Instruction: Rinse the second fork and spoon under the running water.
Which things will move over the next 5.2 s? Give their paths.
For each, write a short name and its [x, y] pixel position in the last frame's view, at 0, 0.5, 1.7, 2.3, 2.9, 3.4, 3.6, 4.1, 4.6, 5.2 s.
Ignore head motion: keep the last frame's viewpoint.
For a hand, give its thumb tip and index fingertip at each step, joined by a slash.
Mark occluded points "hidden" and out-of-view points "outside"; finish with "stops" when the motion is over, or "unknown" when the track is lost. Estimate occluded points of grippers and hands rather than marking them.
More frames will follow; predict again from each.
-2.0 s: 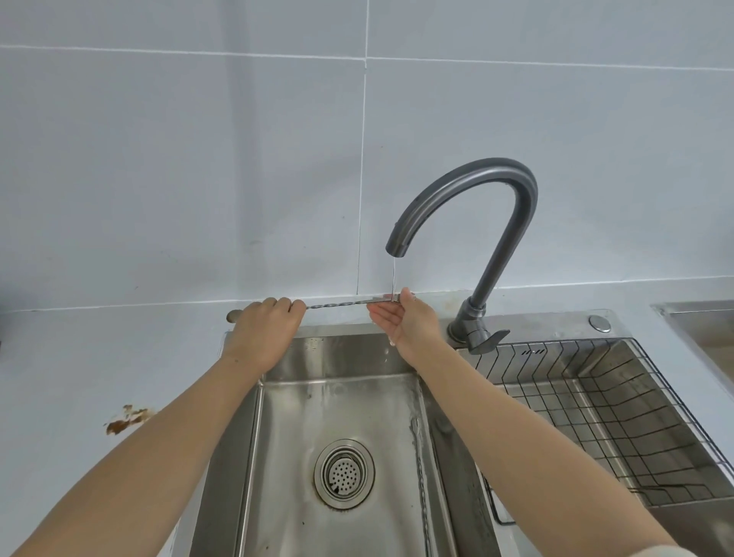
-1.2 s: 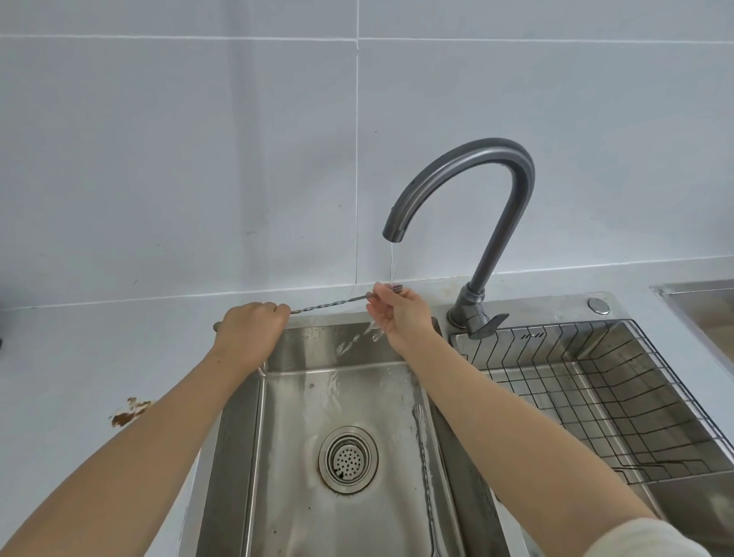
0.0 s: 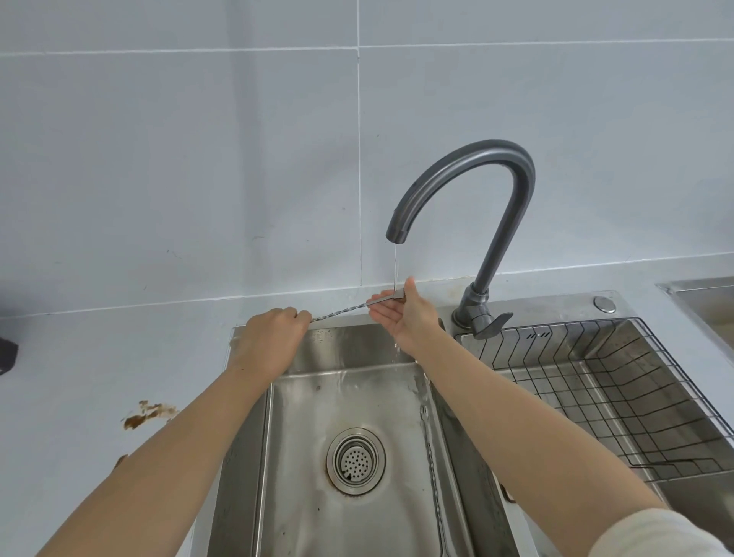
long twisted metal spoon with fork end: [320, 318] [340, 305] [345, 302] [355, 287] [376, 264] [403, 262] [406, 256] [412, 252] [406, 274] [389, 294]
right hand: [408, 279]/[383, 295] [399, 283]/[380, 294] [384, 286]/[381, 292] [396, 317]/[396, 310] [374, 310]/[377, 303] [389, 282]/[390, 290] [386, 292]/[392, 286] [389, 284]/[391, 274] [388, 287]/[393, 283] [375, 304]/[383, 290]

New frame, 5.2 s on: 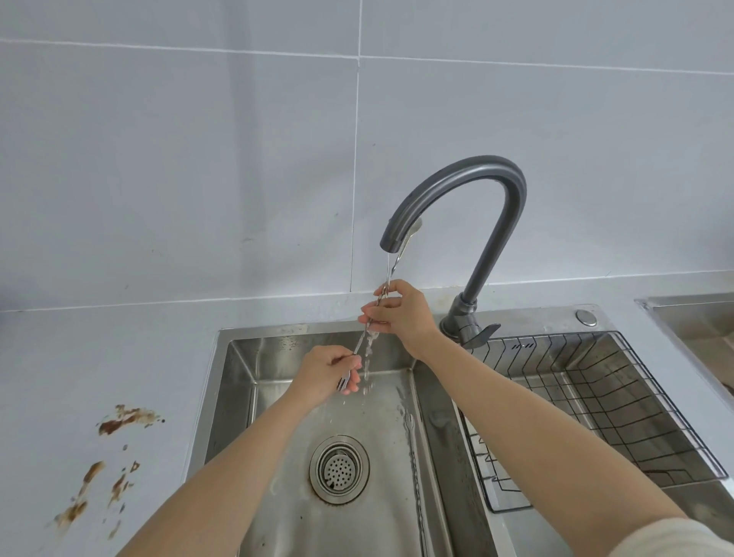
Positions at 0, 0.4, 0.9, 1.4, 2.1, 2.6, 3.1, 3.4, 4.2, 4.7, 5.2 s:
long twisted metal spoon with fork end: [380, 302] [376, 309] [367, 324] [363, 328] [343, 362] [337, 373] [334, 377] stops
left hand: [354, 358]/[360, 371] [347, 365]/[353, 378] [336, 379]/[343, 398] [328, 383]/[335, 404] [311, 415]/[318, 435] [305, 428]/[310, 450] [296, 435]/[300, 460] [290, 436]/[296, 462] [286, 431]/[293, 457] [292, 424]/[298, 449] [298, 430]/[296, 452]
right hand: [366, 311]/[375, 298] [375, 292]/[371, 295] [377, 291]/[374, 291] [377, 282]/[374, 284] [368, 299]/[368, 296] [368, 299]/[368, 297] [374, 296]/[370, 292] [381, 286]/[370, 299] [379, 290]/[375, 288] [376, 280]/[372, 293] [372, 276]/[373, 294]

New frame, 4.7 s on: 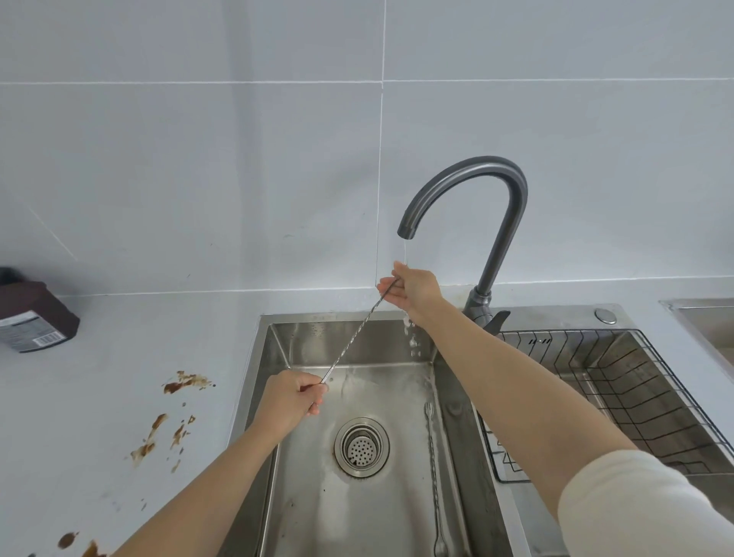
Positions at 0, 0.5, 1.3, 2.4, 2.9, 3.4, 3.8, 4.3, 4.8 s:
long twisted metal spoon with fork end: [349, 343] [355, 342] [360, 334] [389, 288] [406, 269] [426, 234] [437, 220] [429, 212] [436, 206]
left hand: [320, 386]/[325, 402] [325, 391]/[323, 406] [331, 384]/[327, 401] [363, 342]/[365, 352] [380, 327]/[385, 329] [399, 296]/[403, 306] [407, 281]/[409, 280] [393, 281]/[406, 277] [405, 283]/[408, 282]
right hand: [395, 267]/[391, 277] [392, 263]/[392, 277] [398, 260]/[393, 271] [398, 258]/[395, 269] [408, 251]/[397, 271] [404, 265]/[399, 259] [417, 259]/[412, 252] [410, 248]/[409, 243] [416, 239]/[415, 233]

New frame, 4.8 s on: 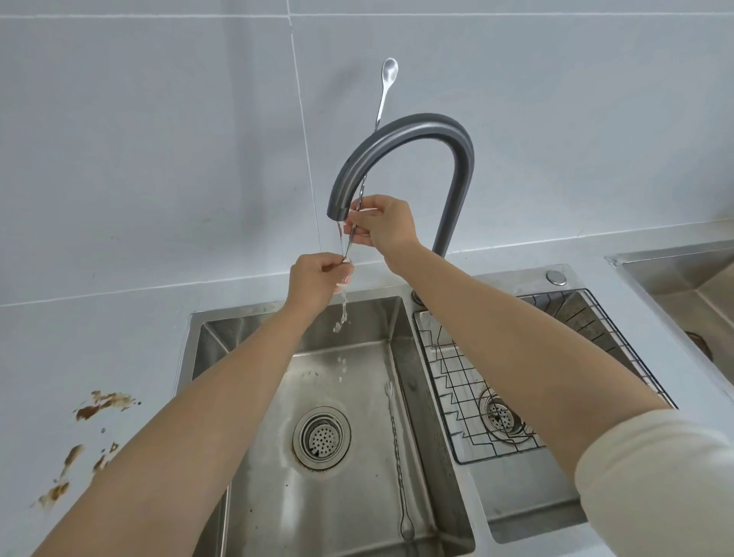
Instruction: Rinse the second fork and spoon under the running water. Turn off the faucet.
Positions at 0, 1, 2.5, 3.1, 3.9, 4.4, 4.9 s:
long twisted metal spoon with fork end: [364, 181] [359, 423] [370, 456] stops
left hand: [347, 268]/[351, 266] [370, 490]/[367, 489] [364, 431]/[351, 439] [378, 132]/[373, 75] [381, 150]/[392, 130] [354, 211]/[354, 198] [377, 451]/[382, 456]
right hand: [353, 217]/[351, 211] [363, 433]/[364, 436] [371, 382]/[387, 367] [449, 288]/[468, 264] [449, 272]/[452, 277] [425, 281]/[424, 277] [399, 401]/[390, 402]

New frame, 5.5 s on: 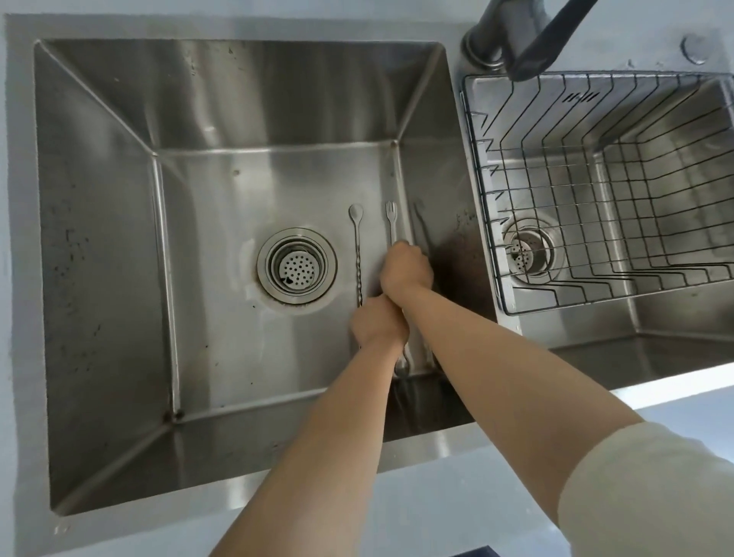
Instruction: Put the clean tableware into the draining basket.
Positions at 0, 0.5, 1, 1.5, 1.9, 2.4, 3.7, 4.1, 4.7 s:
long twisted metal spoon with fork end: [397, 291] [395, 289] [414, 172] [658, 122] [704, 156] [600, 244] hidden hidden hidden
left hand: [387, 310]/[390, 317] [387, 303]/[387, 304] [383, 230]/[385, 228] [540, 137]/[535, 152] [620, 165]/[614, 170] [555, 239]/[548, 247] [346, 316]/[349, 305] [352, 308]/[349, 294] [345, 313]/[344, 302]
right hand: [402, 261]/[399, 254] [396, 252]/[390, 248] [430, 139]/[422, 124] [656, 110]/[644, 115] outside [674, 237]/[637, 232] [372, 228]/[353, 228] [367, 236]/[348, 241] [356, 245]/[347, 248]

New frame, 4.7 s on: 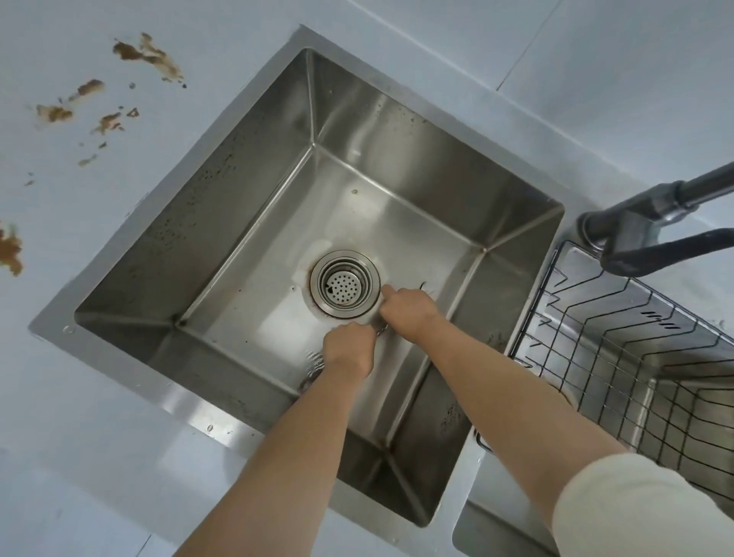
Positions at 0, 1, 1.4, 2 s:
long twisted metal spoon with fork end: [369, 333] [504, 291] [679, 390] [607, 404]
left hand: [353, 345]/[358, 336] [466, 281]/[458, 281] [640, 365]/[624, 356] [576, 376]/[568, 370]
right hand: [400, 301]/[391, 298] [604, 302]/[573, 269] outside/[728, 398] [653, 430]/[643, 411]

